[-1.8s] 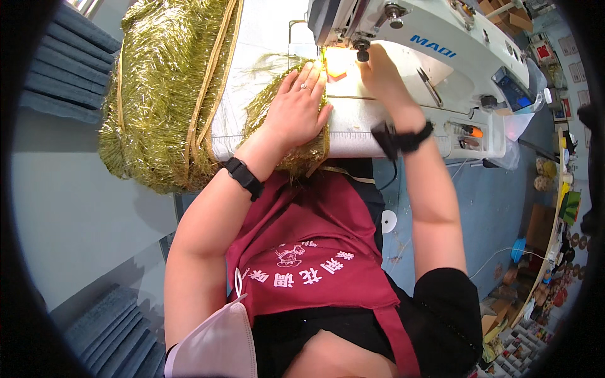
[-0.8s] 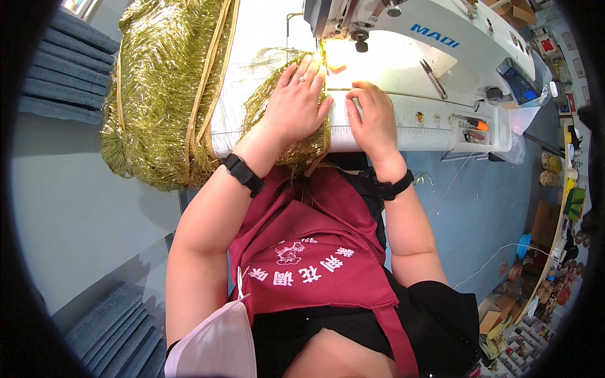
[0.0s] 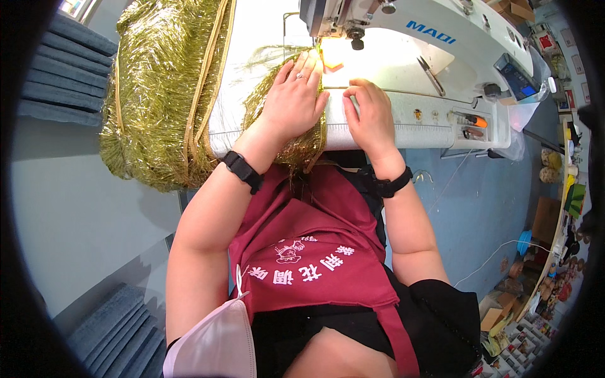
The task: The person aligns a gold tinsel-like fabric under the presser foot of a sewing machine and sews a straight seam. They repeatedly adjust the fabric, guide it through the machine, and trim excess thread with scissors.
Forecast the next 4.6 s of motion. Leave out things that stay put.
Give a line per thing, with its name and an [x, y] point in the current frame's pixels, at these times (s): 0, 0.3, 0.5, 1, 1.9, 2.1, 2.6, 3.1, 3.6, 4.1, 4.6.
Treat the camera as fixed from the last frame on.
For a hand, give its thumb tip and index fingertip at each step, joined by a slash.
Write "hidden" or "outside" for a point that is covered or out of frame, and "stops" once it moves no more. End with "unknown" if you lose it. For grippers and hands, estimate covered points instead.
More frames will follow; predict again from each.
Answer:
gold tinsel fringe strip: [261, 99] [261, 99] [261, 101] [261, 99] [261, 102] [262, 101] [265, 93] [276, 83] [284, 96] [286, 102] [285, 93]
narrow gold ribbon: [323, 134] [323, 134] [323, 134] [323, 134] [323, 134] [323, 134] [323, 134] [326, 126] [311, 159] [323, 130] [308, 162]
left hand: [325, 91]/[316, 64] [326, 91]/[317, 65] [327, 90]/[316, 65] [327, 89]/[317, 63] [327, 93]/[319, 66] [327, 90]/[318, 64] [324, 83]/[314, 62] [311, 107]/[329, 89] [304, 137]/[306, 133] [317, 175]/[328, 163] [309, 133]/[318, 113]
right hand: [346, 100]/[350, 95] [349, 86]/[356, 77] [351, 46]/[366, 26] [355, 41]/[364, 30] [358, 51]/[367, 31] [363, 77]/[374, 57] [338, 115]/[346, 108] [325, 139]/[326, 131] [339, 175]/[332, 169] [331, 137]/[323, 117] [316, 183]/[303, 176]

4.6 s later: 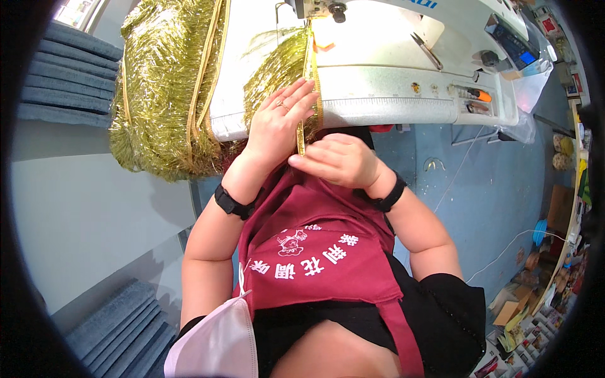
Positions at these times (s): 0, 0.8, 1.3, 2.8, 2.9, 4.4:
gold tinsel fringe strip: [279, 74] [281, 88] [282, 87] [288, 83] stops
narrow gold ribbon: [302, 134] [320, 99] stops
left hand: [306, 112]/[313, 91] [331, 156]/[337, 128] [334, 161]/[340, 132] [342, 171]/[339, 136] stops
right hand: [315, 160]/[300, 152] [334, 143]/[331, 133] [333, 147]/[332, 135] stops

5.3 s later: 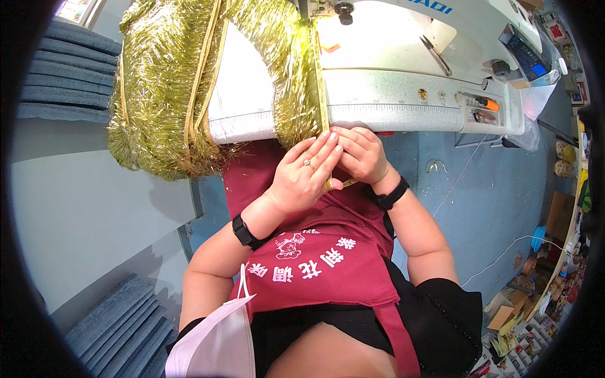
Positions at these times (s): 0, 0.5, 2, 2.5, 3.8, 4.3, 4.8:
gold tinsel fringe strip: [295, 83] [295, 83] [279, 73] [268, 57] [274, 84] [275, 84] [281, 83]
narrow gold ribbon: [322, 106] [322, 106] [326, 123] [320, 135] [322, 103] stops
right hand: [334, 157]/[332, 144] [335, 157]/[333, 146] [333, 161]/[318, 150] [325, 155]/[310, 142] [331, 159]/[328, 143] stops

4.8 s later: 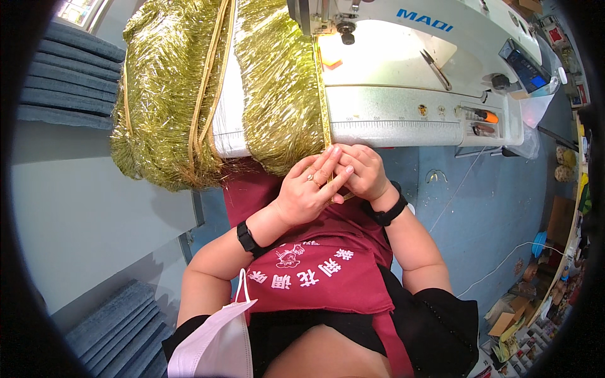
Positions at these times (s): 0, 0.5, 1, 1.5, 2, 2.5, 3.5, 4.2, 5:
gold tinsel fringe strip: [284, 99] [288, 99] [291, 98] [292, 98] [294, 98] [298, 101] [294, 119] [279, 102] [284, 99]
narrow gold ribbon: [325, 118] [326, 118] [325, 117] [325, 117] [326, 117] [333, 128] [338, 131] [330, 118] [326, 118]
left hand: [344, 198]/[348, 166] [344, 199]/[349, 167] [344, 197]/[349, 165] [344, 196]/[349, 164] [346, 197]/[350, 165] [287, 37]/[301, 35] [276, 52]/[275, 48] [351, 191]/[359, 164] [348, 200]/[355, 171]

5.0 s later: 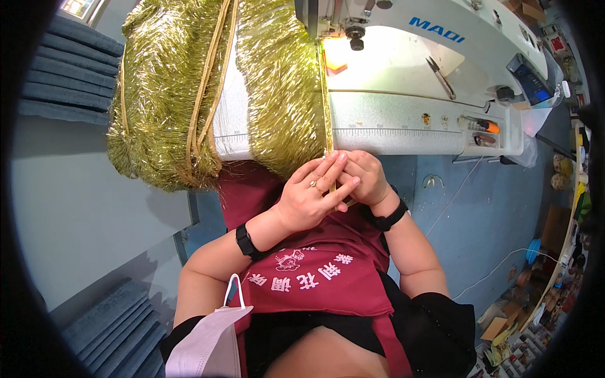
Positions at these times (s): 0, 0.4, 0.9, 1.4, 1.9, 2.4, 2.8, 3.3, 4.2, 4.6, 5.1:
gold tinsel fringe strip: [285, 102] [291, 100] [296, 100] [296, 102] [296, 102] [300, 100] [300, 100] [298, 102] [299, 100] stops

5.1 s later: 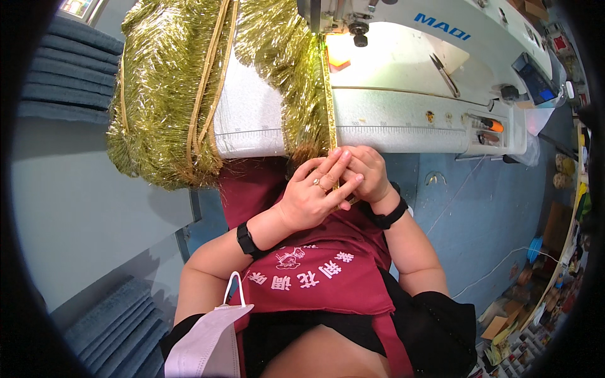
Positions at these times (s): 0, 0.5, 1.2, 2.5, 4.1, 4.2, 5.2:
gold tinsel fringe strip: [304, 96] [293, 66] [283, 94] [280, 96] [296, 95] stops
narrow gold ribbon: [331, 121] [335, 134] [340, 134] [329, 121] stops
left hand: [350, 206]/[360, 178] [314, 121]/[340, 102] outside [342, 195]/[351, 171] [345, 193]/[353, 168] stops

